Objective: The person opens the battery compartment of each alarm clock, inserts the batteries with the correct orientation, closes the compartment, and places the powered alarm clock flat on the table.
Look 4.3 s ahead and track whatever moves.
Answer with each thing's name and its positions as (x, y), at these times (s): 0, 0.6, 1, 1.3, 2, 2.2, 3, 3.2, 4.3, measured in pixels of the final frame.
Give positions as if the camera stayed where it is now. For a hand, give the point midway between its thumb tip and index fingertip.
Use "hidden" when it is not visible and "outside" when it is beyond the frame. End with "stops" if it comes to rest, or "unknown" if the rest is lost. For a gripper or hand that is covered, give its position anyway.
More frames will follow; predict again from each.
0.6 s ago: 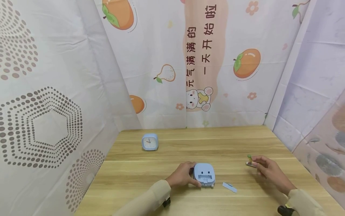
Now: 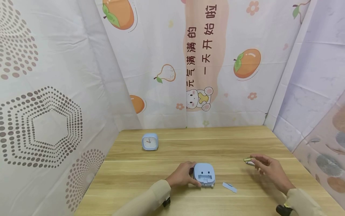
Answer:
green and gold battery: (248, 160) (247, 163) (248, 164) (250, 164) (246, 162) (245, 162) (239, 166) (237, 167) (227, 172)
right hand: (253, 159) (254, 163) (253, 163) (252, 161) (249, 166) (247, 166) (243, 168) (241, 170) (232, 174)

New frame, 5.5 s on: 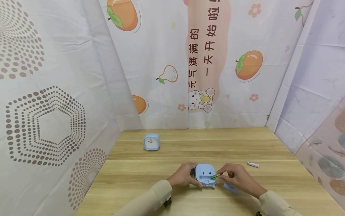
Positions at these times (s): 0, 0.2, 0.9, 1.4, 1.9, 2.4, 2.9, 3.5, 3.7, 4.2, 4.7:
green and gold battery: (216, 176) (214, 177) (205, 178) stops
right hand: (218, 178) (216, 179) (209, 181) (209, 182) (208, 181) (207, 182) (208, 181) (221, 183) (226, 189) (232, 192) (233, 189)

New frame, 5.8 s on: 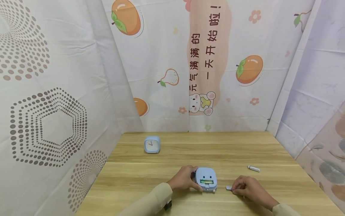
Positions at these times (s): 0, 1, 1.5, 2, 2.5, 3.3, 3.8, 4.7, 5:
light blue battery cover: (230, 188) (229, 186) (227, 181) (217, 180) (215, 182) (207, 182) (204, 181) stops
right hand: (233, 193) (232, 188) (230, 184) (220, 184) (217, 185) (210, 188) (206, 188) stops

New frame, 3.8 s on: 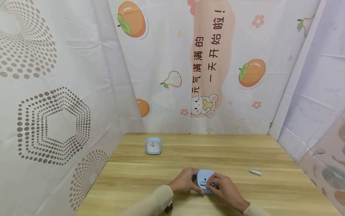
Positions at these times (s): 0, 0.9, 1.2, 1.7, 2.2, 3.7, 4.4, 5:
right hand: (207, 191) (208, 191) (208, 191) (207, 189) (208, 190) (208, 188) (208, 189) (212, 183)

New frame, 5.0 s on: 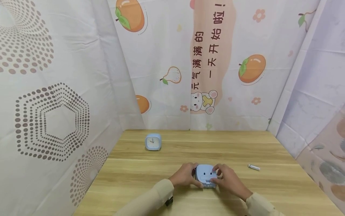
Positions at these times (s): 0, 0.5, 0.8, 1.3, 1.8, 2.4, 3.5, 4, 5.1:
left hand: (202, 180) (202, 180) (201, 174) (207, 170) (203, 171) (203, 174) (200, 173) (197, 173) (198, 179)
right hand: (211, 179) (212, 177) (212, 175) (213, 174) (209, 171) (205, 174) (209, 182) (211, 178) (212, 172)

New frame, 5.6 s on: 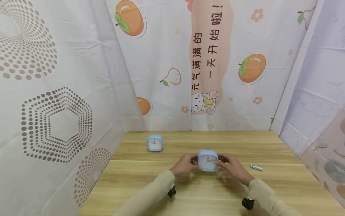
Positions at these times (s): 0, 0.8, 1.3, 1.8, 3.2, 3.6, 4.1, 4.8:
light blue alarm clock: (208, 161) (210, 147) (212, 142) (212, 140) stops
left hand: (201, 165) (204, 150) (205, 146) (206, 144) (206, 143) (205, 145) (202, 147) (194, 158)
right hand: (215, 160) (217, 146) (218, 141) (218, 138) (218, 138) (220, 143) (223, 143) (221, 150)

